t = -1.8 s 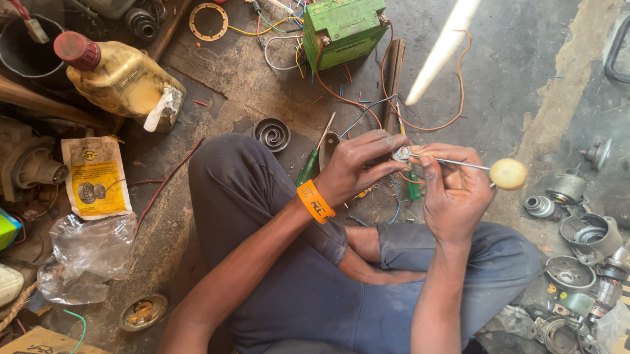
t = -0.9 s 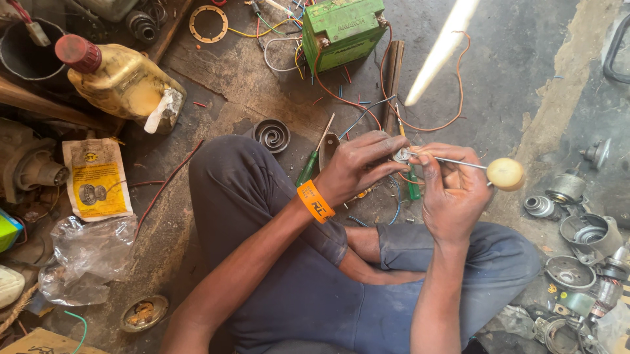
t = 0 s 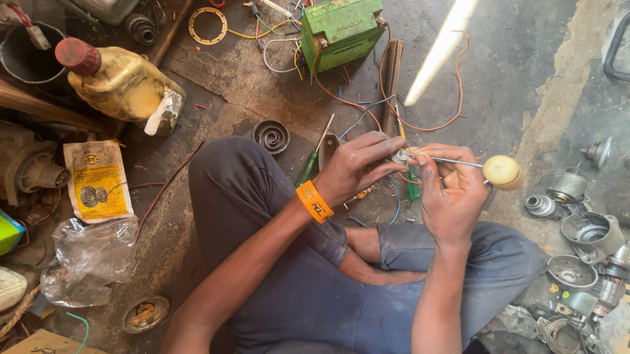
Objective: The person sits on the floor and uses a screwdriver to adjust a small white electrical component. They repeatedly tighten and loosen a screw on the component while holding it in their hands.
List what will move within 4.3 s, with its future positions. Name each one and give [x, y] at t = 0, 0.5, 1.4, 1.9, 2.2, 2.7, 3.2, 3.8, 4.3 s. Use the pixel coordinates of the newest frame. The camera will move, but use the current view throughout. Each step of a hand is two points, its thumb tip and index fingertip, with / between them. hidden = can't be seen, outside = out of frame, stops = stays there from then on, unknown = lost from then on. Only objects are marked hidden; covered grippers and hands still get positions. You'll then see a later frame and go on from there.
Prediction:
small round white electrical component: [401, 156] [401, 157] [535, 186] [478, 170] [441, 156] [438, 159] [439, 161] [448, 154] [448, 166]
screwdriver with round yellow handle: [465, 163] [462, 164] outside [569, 207] [520, 179] [516, 182] [516, 182] [527, 167] [526, 185]
left hand: [398, 170]/[402, 139] [396, 171]/[403, 143] [524, 205]/[551, 165] [468, 188]/[486, 152] [437, 175]/[449, 140] [432, 177]/[444, 140] [436, 179]/[447, 144] [442, 170]/[454, 136] [441, 180]/[455, 146]
right hand: [421, 155]/[430, 151] [422, 160]/[422, 153] [576, 198]/[592, 204] [511, 177]/[518, 182] [468, 161]/[479, 161] [464, 162]/[471, 165] [464, 165]/[474, 165] [472, 155]/[479, 155] [474, 165]/[485, 163]

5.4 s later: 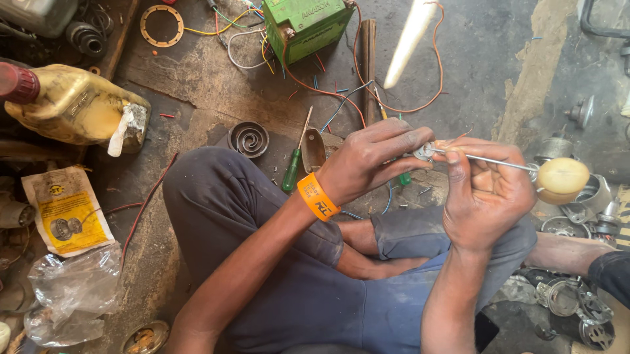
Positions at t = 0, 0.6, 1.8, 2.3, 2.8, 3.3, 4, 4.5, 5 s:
small round white electrical component: [424, 151] [424, 153] [421, 150] [422, 149] [460, 199] outside [423, 181] [395, 117] [405, 130]
screwdriver with round yellow handle: [510, 165] [508, 166] [505, 162] [509, 162] [549, 149] [405, 155] [401, 152] [549, 111] [480, 132]
left hand: [419, 171]/[429, 131] [419, 171]/[429, 131] [419, 170]/[426, 130] [418, 171]/[426, 131] [438, 224]/[462, 176] [448, 328]/[478, 311] outside [396, 136]/[394, 101] [404, 151]/[406, 114]
right hand: [452, 148]/[463, 152] [449, 149]/[459, 151] [450, 147]/[461, 150] [450, 149]/[463, 150] [510, 148]/[511, 150] [381, 154]/[380, 156] [383, 157]/[384, 158] [503, 112]/[499, 116] [431, 128]/[441, 126]

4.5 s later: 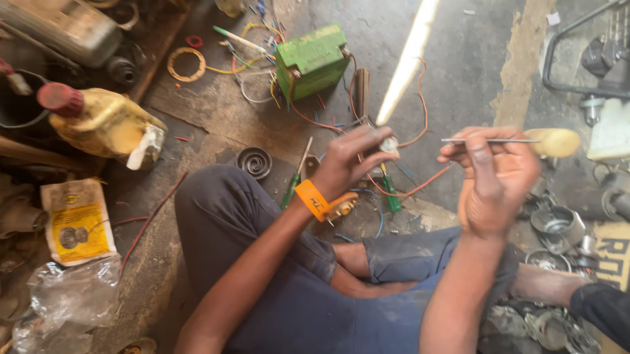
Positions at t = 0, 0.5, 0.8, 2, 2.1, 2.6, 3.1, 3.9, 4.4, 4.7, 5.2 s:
small round white electrical component: [389, 145] [397, 155] [397, 158] stops
screwdriver with round yellow handle: [511, 141] [459, 158] [459, 159] stops
left hand: [390, 160]/[388, 131] [396, 173]/[398, 142] [397, 174]/[399, 142] [398, 174]/[400, 143] stops
right hand: [475, 140]/[473, 144] [419, 154]/[427, 152] [419, 155]/[427, 152] [419, 156]/[429, 153] [417, 156]/[427, 154] [418, 156]/[428, 153] [417, 157]/[427, 154] [419, 157]/[429, 154] stops

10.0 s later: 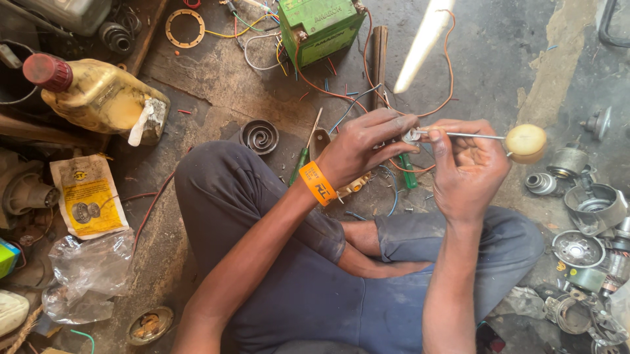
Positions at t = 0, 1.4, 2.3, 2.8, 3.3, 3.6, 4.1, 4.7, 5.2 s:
small round white electrical component: [411, 136] [411, 136] [446, 235] [407, 165] [406, 153] [405, 153] [405, 151] stops
screwdriver with round yellow handle: [482, 137] [484, 137] [582, 242] [497, 180] [492, 165] [490, 163] [490, 161] [482, 154] [482, 152]
left hand: [411, 155]/[416, 119] [410, 153]/[415, 117] [423, 257]/[458, 206] [408, 183]/[414, 144] [401, 173]/[408, 135] [401, 172]/[409, 133] [402, 172]/[408, 132] [398, 170]/[406, 130] [400, 168]/[407, 127]
right hand: [435, 130]/[447, 128] [437, 132]/[447, 129] [517, 237]/[520, 245] [442, 162]/[453, 164] [437, 153]/[448, 150] [435, 151]/[444, 154] [434, 149]/[444, 152] [429, 145]/[441, 147] [431, 142]/[444, 142]

